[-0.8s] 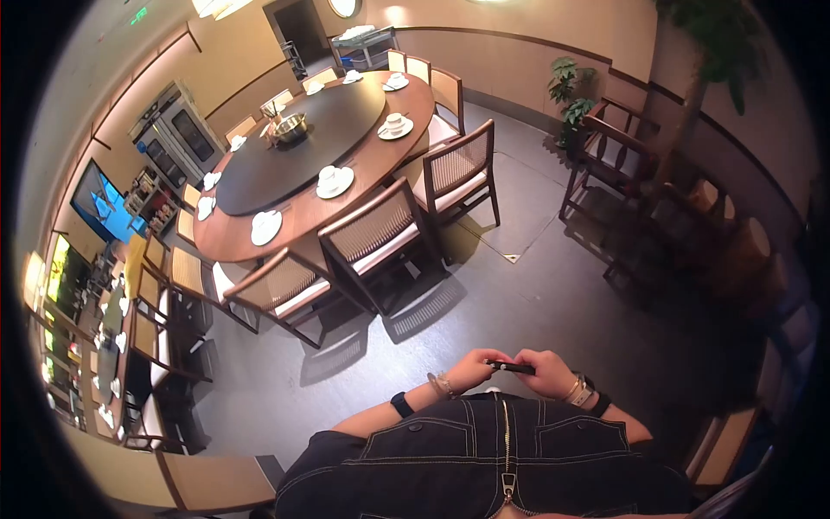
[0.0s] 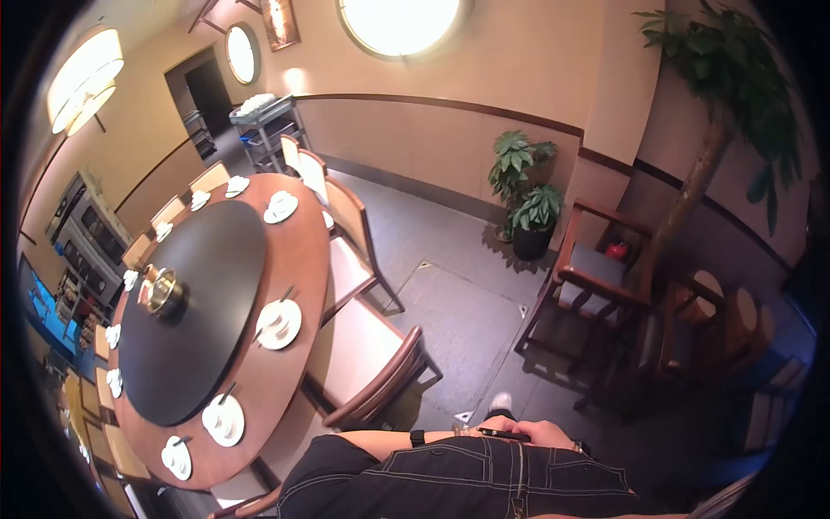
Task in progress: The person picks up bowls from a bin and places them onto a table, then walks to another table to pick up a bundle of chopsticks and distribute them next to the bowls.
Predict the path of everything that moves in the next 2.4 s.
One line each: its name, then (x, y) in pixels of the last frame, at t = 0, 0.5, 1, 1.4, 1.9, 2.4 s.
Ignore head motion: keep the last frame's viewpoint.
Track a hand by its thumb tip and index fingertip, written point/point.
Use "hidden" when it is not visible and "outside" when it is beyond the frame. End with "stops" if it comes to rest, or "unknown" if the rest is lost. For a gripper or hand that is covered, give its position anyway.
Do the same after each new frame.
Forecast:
black smartphone: (503, 433) (526, 248) (479, 164) (423, 128) (370, 112) (325, 100)
left hand: (516, 445)/(514, 442) (526, 257)/(529, 257) (479, 168)/(476, 169) (422, 132)/(425, 133) (375, 112)/(376, 114) (327, 103)/(327, 104)
right hand: (514, 443)/(516, 433) (536, 246)/(535, 242) (477, 163)/(482, 165) (426, 124)/(424, 123) (375, 108)/(375, 106) (326, 96)/(327, 96)

